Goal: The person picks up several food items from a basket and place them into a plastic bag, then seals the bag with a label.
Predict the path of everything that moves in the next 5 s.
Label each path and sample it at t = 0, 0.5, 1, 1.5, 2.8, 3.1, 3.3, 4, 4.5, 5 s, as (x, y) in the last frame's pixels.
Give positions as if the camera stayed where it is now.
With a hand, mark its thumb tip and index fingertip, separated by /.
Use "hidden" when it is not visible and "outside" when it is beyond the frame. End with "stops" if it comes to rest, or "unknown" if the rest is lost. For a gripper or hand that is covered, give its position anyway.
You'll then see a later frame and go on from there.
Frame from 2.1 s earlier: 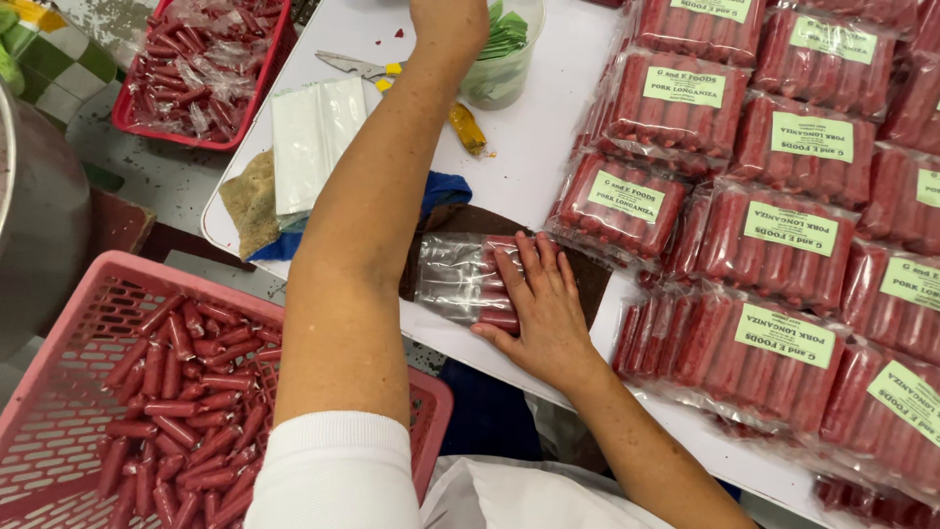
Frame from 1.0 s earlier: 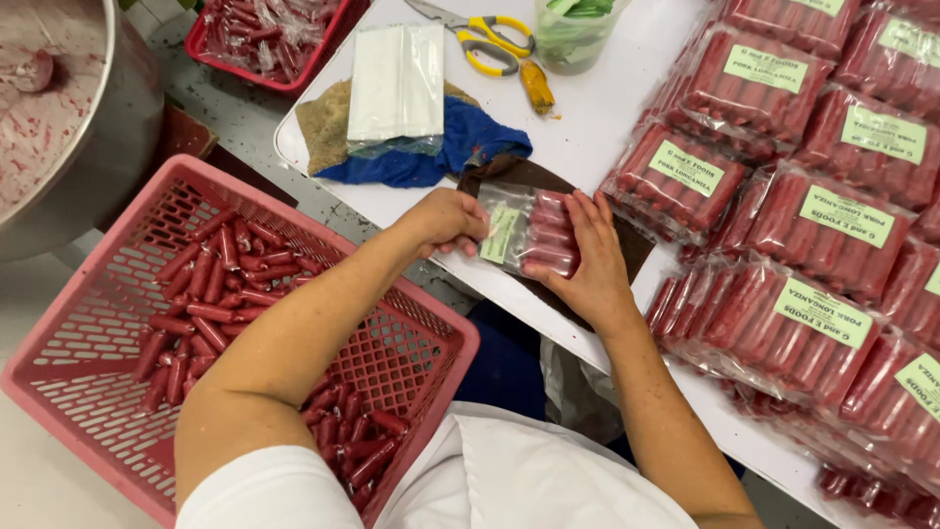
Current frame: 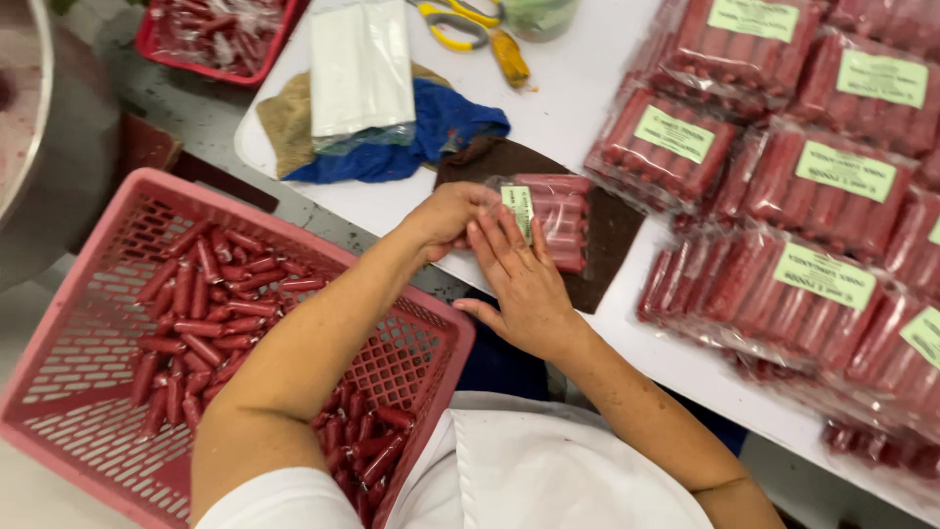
clear plastic pack of red sausages: (543, 222) (549, 219) (515, 224) (494, 222) (560, 197) (664, 131) (682, 135) (666, 150) stops
light green paper label: (517, 210) (544, 211) (542, 223) hidden (564, 206) (678, 115) (693, 124) (679, 135) stops
clear plastic bag: hidden hidden hidden hidden hidden hidden hidden hidden (354, 87) (454, 396)
left hand: (502, 210)/(506, 207) (532, 212)/(537, 208) (473, 248)/(467, 243) (450, 278)/(410, 162) (543, 214)/(529, 195) (645, 104)/(632, 117) (664, 108)/(618, 140) (511, 145)/(512, 119) (363, 135)/(362, 141) (478, 368)/(499, 360)
right hand: (454, 304)/(475, 223) (548, 276)/(572, 221) (497, 168)/(502, 163) (543, 181)/(543, 186) (563, 248)/(654, 195) (558, 267)/(615, 212) (558, 271)/(590, 218) (552, 278)/(563, 237) (551, 277)/(554, 248) (487, 409)/(507, 280)

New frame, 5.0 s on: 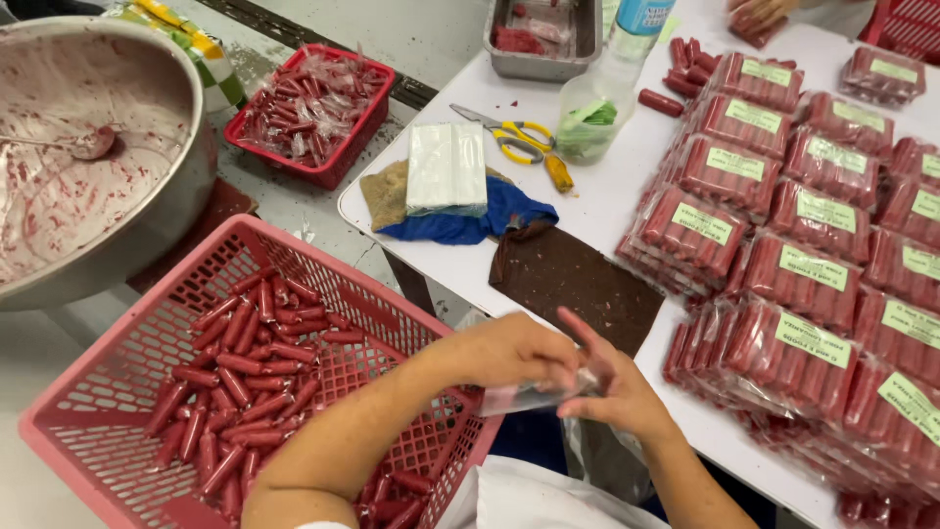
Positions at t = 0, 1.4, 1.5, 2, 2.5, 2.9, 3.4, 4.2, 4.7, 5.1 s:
clear plastic bag: (532, 394) (558, 273) (560, 273) (559, 270) (562, 270) (570, 270) (574, 268) (583, 270) (586, 280) (588, 281)
left hand: (560, 365)/(576, 360) outside/(402, 485) outside/(414, 492) outside/(421, 491) (330, 348)/(338, 321) outside/(417, 501) (365, 432)/(378, 394) (434, 441)/(434, 425) (416, 414)/(418, 406) (412, 410)/(432, 385)
right hand: (556, 412)/(580, 303) (555, 326)/(563, 304) (558, 321)/(565, 305) (563, 311)/(569, 304) (574, 304)/(576, 303) (583, 309)/(567, 310) stops

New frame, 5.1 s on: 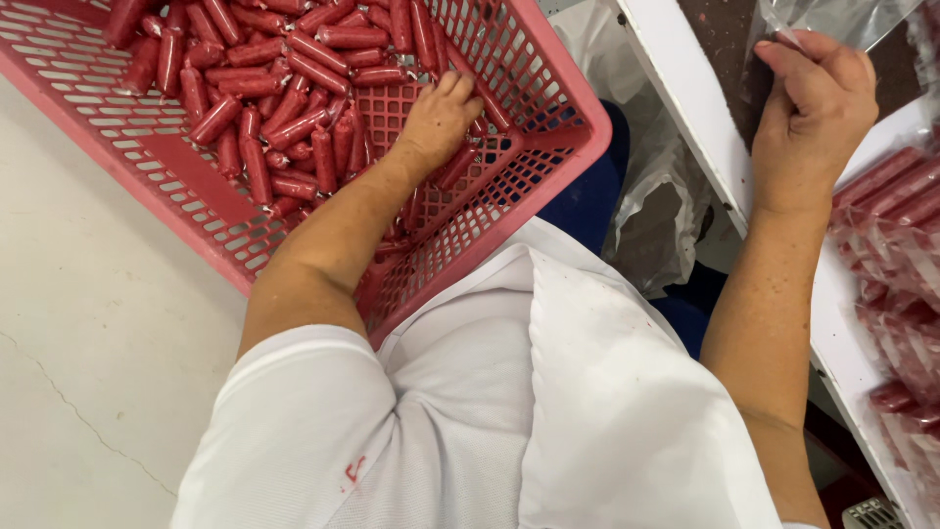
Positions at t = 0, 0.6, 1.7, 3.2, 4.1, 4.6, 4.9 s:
clear plastic bag: (834, 18) (836, 11) outside outside (899, 41) (874, 16) (862, 27)
bunch of red sausages: hidden (456, 150) (446, 158) (465, 129) (773, 116) (739, 75) (758, 68)
left hand: (446, 131)/(478, 107) (463, 171)/(455, 130) (292, 40)/(298, 37) (463, 162)/(487, 126) (743, 171)/(820, 71) (768, 111)/(792, 29) (751, 123)/(797, 3)
right hand: (791, 65)/(758, 49) (791, 55)/(762, 43) (785, 58)/(761, 46) (810, 57)/outside (770, 153)/(839, 43) (769, 130)/(795, 8) (741, 133)/(808, 4)

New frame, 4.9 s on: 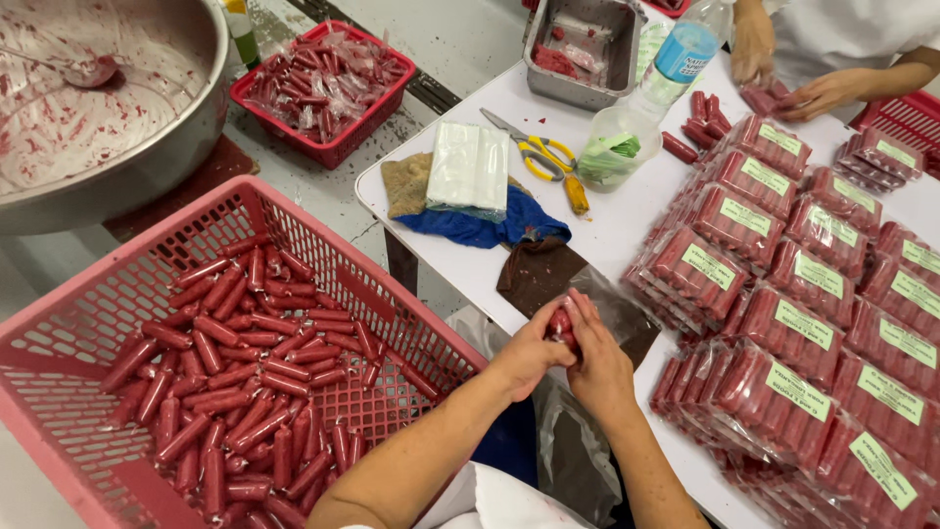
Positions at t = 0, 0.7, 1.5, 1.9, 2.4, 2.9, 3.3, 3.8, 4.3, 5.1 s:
clear plastic bag: (595, 306) (579, 302) (561, 291) (562, 296) (554, 288) (546, 288) (546, 297) stops
bunch of red sausages: (562, 329) (593, 302) (568, 290) (570, 296) (562, 292) (553, 288) (554, 293) (552, 297) (547, 294) (558, 295)
left hand: (572, 356)/(567, 299) (569, 316)/(574, 276) (561, 315)/(558, 301) (545, 339)/(565, 305) (537, 332)/(554, 299) (546, 330)/(553, 277) (548, 328)/(561, 309) (255, 356)/(267, 350) (329, 316)/(333, 308) (442, 341)/(442, 325)
right hand: (574, 363)/(565, 301) (558, 351)/(541, 324) (601, 311)/(611, 285) (607, 310)/(628, 286) (596, 308)/(612, 278) (579, 307)/(582, 285) (570, 305)/(563, 278) (570, 309)/(569, 279) (566, 306)/(569, 276) (574, 313)/(585, 276)

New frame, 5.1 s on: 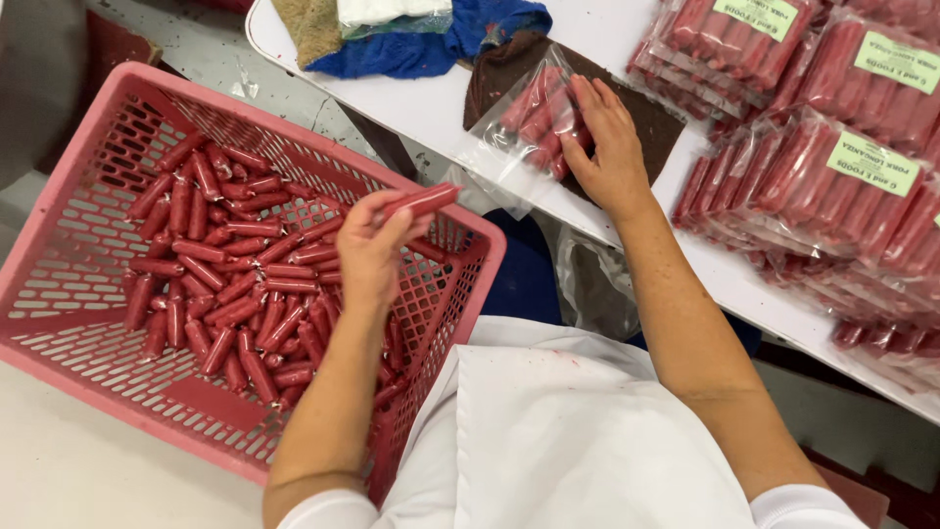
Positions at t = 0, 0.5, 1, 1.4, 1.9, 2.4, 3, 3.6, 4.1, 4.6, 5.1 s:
clear plastic bag: (529, 125) (528, 129) (537, 126) (546, 116) (536, 106) (567, 76) (548, 125) (550, 137) (558, 130) (576, 129) (553, 141)
bunch of red sausages: (543, 118) (544, 120) (552, 119) (551, 111) (537, 97) (575, 70) (550, 111) (554, 121) (561, 116) (584, 118) (563, 137)
single red sausage: (420, 201) (450, 215) (512, 159) (536, 133) hidden hidden hidden hidden hidden hidden hidden
left hand: (410, 213)/(405, 195) (440, 232)/(434, 205) (497, 187)/(491, 165) (526, 158)/(543, 131) (527, 135)/(534, 136) (514, 123)/(501, 108) (505, 200)/(494, 203) (563, 216)/(565, 166) (590, 148)/(584, 132) (573, 150)/(580, 115) (523, 112)/(471, 65)
right hand: (568, 136)/(575, 81) (576, 131)/(582, 79) (597, 118)/(588, 77) (602, 112)/(598, 64) (570, 75)/(549, 40) (538, 136)/(522, 75) (534, 159)/(526, 132) (576, 202)/(584, 192) (578, 204)/(582, 198) (578, 185)/(582, 169) (555, 179)/(586, 112)

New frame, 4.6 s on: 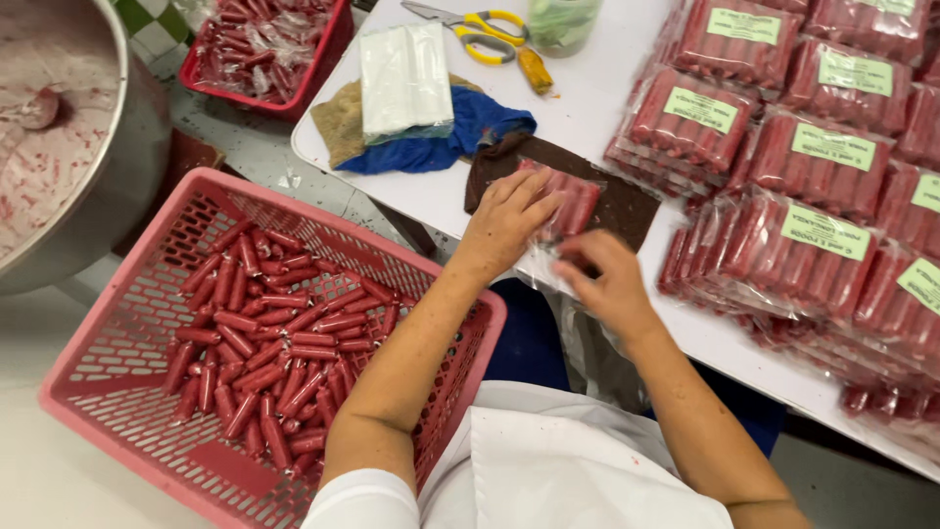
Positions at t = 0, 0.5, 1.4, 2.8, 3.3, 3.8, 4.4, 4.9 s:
clear plastic bag: (555, 210) (536, 221) (548, 209) (565, 180) (565, 184) (550, 202) (558, 200) (560, 201)
bunch of red sausages: (561, 201) (544, 217) (556, 210) (589, 185) (589, 189) (574, 207) stops
light green paper label: hidden hidden hidden hidden outside (471, 144) (545, 198) (543, 190)
left hand: (555, 228)/(559, 199) (506, 199)/(464, 163) (562, 177)/(519, 139) outside outside (466, 140)/(463, 136) (532, 200)/(535, 195) (540, 186)/(535, 184)
right hand: (559, 258)/(562, 244) (540, 253)/(563, 197) (536, 253)/(563, 183) (547, 229)/(551, 195) (548, 228)/(555, 191) (547, 247)/(581, 167) (552, 239)/(590, 162) (555, 234)/(587, 163)

